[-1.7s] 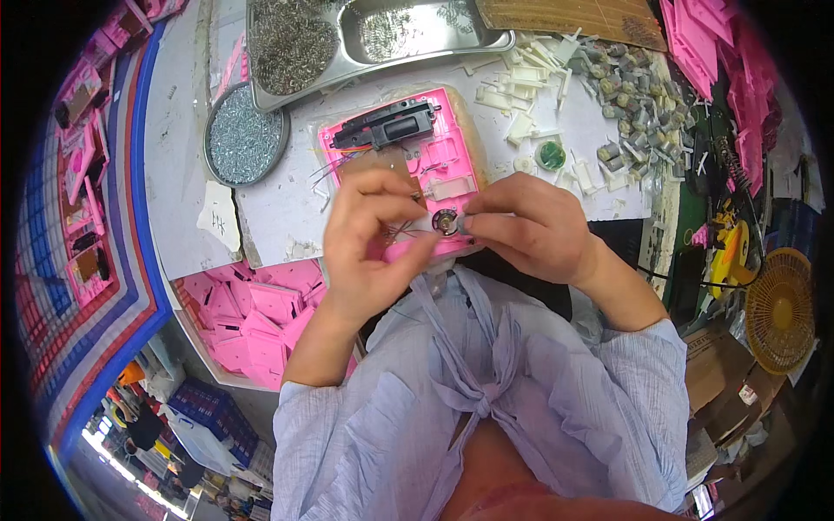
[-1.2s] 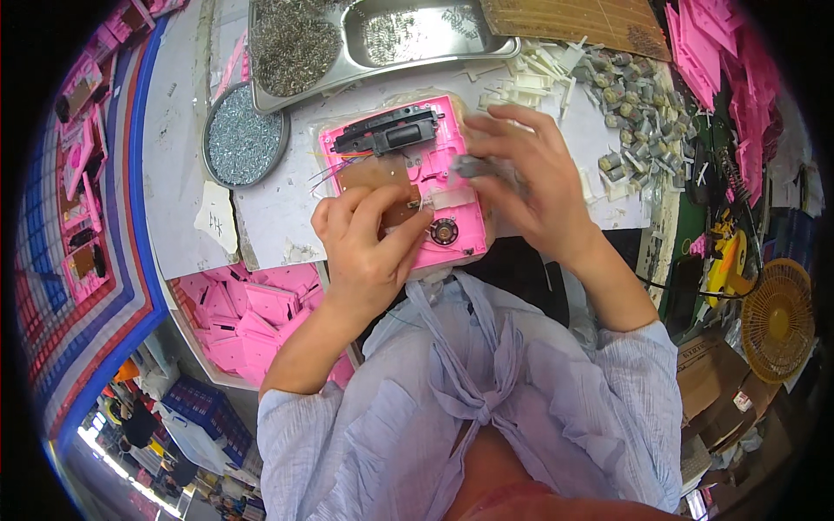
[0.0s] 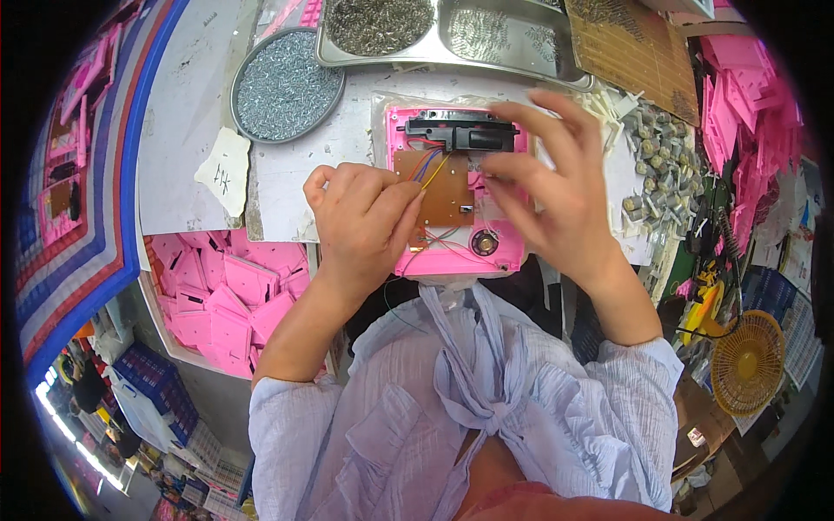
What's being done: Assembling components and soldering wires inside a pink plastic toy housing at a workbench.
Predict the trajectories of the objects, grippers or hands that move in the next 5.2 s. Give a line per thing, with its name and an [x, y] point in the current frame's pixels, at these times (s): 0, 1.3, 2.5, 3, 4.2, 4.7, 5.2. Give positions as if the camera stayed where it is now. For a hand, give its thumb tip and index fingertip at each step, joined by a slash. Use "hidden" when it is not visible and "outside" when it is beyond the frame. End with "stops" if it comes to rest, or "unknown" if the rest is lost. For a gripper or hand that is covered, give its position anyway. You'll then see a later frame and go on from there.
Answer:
small gray motor: [480, 164] hidden [522, 173] stops
black soldering iron: hidden hidden [721, 322] [587, 249] [566, 257] [568, 258] [579, 258]
blue and yellow wires: [429, 169] [494, 166] hidden hidden hidden hidden hidden
left hand: [414, 198]/[414, 191] [481, 171]/[492, 151] [482, 175]/[485, 167] [486, 179]/[488, 164] [490, 178]/[492, 166] stops
right hand: [497, 182]/[496, 164] [497, 178]/[503, 165] [726, 347]/[727, 333] [564, 258]/[587, 238] [539, 258]/[562, 250] [546, 260]/[567, 254] [557, 262]/[585, 256]

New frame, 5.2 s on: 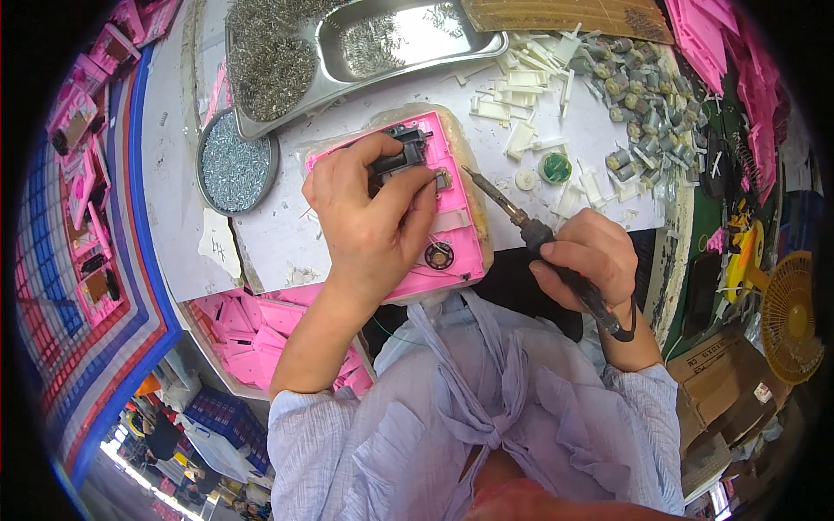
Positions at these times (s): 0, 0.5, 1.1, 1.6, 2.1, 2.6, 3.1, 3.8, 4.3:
black soldering iron: [547, 247] [540, 253] [530, 255] [532, 260] [543, 260] [552, 256] [553, 253] [559, 242] [562, 235]
left hand: [426, 192]/[424, 177] [428, 202]/[434, 188] [428, 208]/[437, 191] [425, 209]/[439, 189] [432, 209]/[431, 194] [432, 209]/[431, 192] [429, 204]/[437, 190] [428, 202]/[437, 186] [344, 224]/[327, 208]
right hand: [529, 256]/[545, 247] [521, 268]/[531, 258] [513, 267]/[519, 257] [514, 269]/[524, 261] [522, 269]/[540, 260] [537, 264]/[554, 256] [538, 260]/[555, 250] unknown

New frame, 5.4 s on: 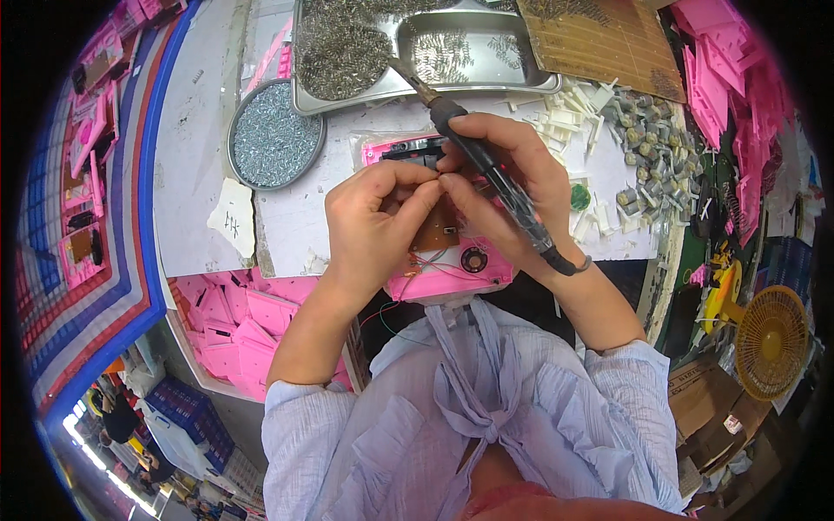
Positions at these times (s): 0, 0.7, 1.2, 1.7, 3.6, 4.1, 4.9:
black soldering iron: [474, 148] [549, 176] [542, 243] [529, 241] [542, 222] [487, 200] [533, 233]
right hand: [452, 179]/[457, 123] [508, 203]/[539, 164] [527, 247]/[544, 228] [514, 242]/[525, 228] [516, 243]/[533, 208] [468, 225]/[465, 184] [515, 232]/[515, 211]

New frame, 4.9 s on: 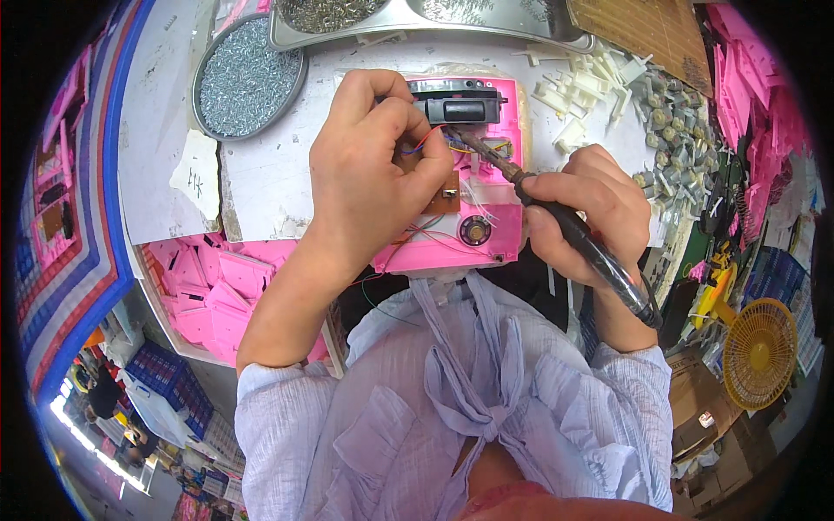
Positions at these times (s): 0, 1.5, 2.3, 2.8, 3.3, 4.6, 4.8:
black soldering iron: [553, 208] [579, 220] [614, 222] [618, 227] [580, 268] stops
left hand: [429, 133]/[417, 133] [429, 130]/[417, 132] [461, 208]/[477, 197] [467, 202]/[469, 188] [458, 212]/[469, 200] stops
right hand: [529, 204]/[535, 180] [553, 220]/[573, 194] [592, 228]/[616, 196] [592, 247]/[618, 203] [566, 271]/[571, 253] [551, 263]/[560, 249] [558, 263]/[569, 246]

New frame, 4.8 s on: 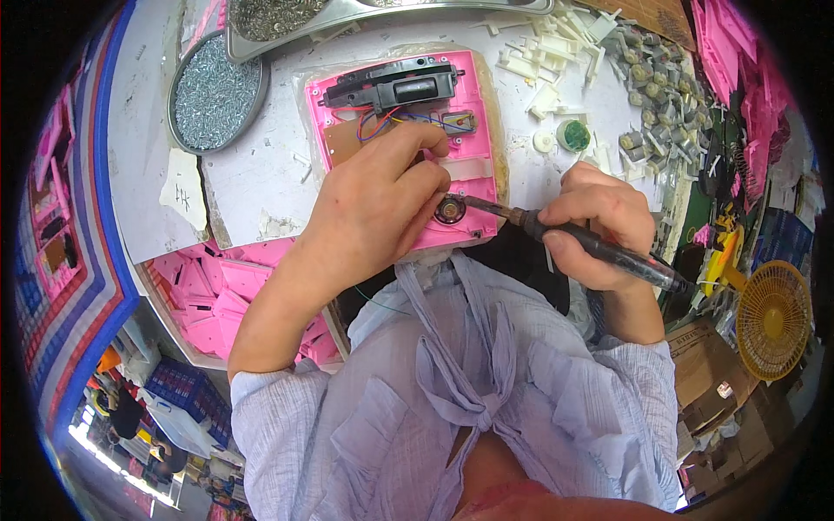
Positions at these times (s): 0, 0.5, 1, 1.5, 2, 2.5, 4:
black soldering iron: [560, 233] [582, 238] [569, 237] [565, 237] [709, 245] [758, 266] hidden
left hand: [435, 194]/[437, 181] [431, 198]/[440, 182] [433, 202]/[448, 185] [429, 204]/[451, 189] [419, 203]/[434, 189] [407, 194]/[421, 183] [427, 146]/[440, 115]
right hand: [541, 234]/[549, 215] [564, 243]/[574, 221] [551, 244]/[559, 223] [544, 240]/[551, 222] [710, 234]/[709, 214] [765, 259]/[764, 259] [472, 131]/[484, 126]

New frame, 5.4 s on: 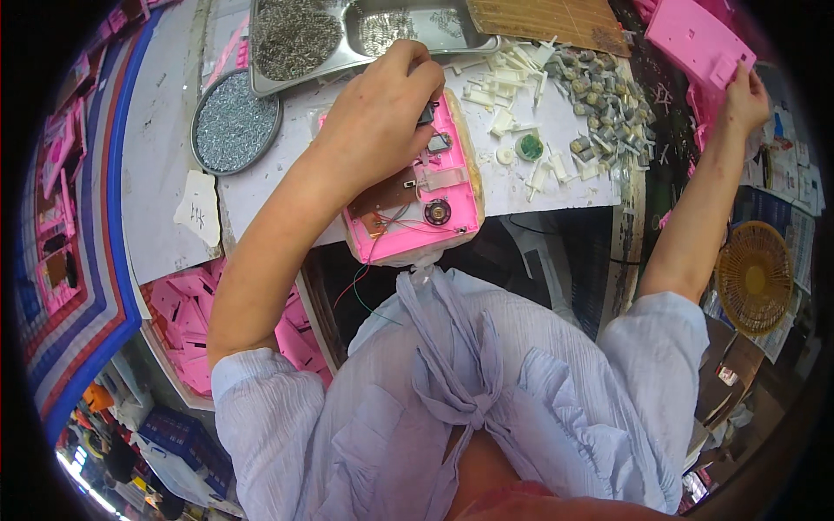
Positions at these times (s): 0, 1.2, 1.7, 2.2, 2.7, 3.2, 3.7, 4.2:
pink plastic cover: [698, 44] [403, 169] [401, 172] [403, 173] [398, 165] stops
thin red and green wires: [357, 279] [357, 279] [357, 279] [357, 279] [376, 265] [360, 289] [380, 256] [395, 262]
left hand: [423, 122]/[430, 87] [364, 189]/[329, 134] [365, 215]/[330, 165] [377, 257]/[340, 171] [382, 274]/[369, 258] [349, 263]/[332, 254] [388, 265]/[369, 259] [391, 267]/[386, 268]
right hand: [725, 56]/[734, 62] [454, 210]/[469, 137] [459, 212]/[440, 152] [464, 212]/[441, 157] [389, 254]/[361, 236] [392, 249]/[363, 238] [396, 254]/[369, 241] [401, 256]/[370, 246]

